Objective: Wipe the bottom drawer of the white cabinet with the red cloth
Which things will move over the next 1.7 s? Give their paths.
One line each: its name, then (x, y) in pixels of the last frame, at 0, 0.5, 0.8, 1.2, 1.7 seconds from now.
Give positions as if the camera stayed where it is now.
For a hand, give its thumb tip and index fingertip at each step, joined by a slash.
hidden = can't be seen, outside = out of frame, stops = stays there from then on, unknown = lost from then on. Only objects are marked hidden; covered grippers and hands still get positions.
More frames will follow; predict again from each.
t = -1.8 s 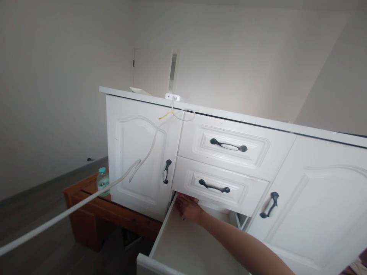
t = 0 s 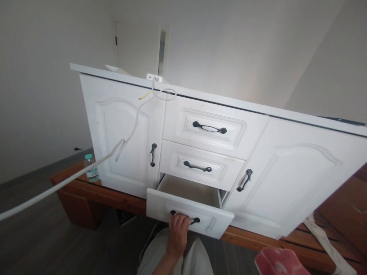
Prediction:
white drawer with dark handle: (188, 216) (190, 196) stops
red cloth: hidden hidden (220, 201) (172, 183) (168, 200)
left hand: (185, 222)/(192, 222) (190, 203)/(193, 200) (174, 254)/(176, 236) (170, 262)/(174, 241) (173, 264)/(174, 236)

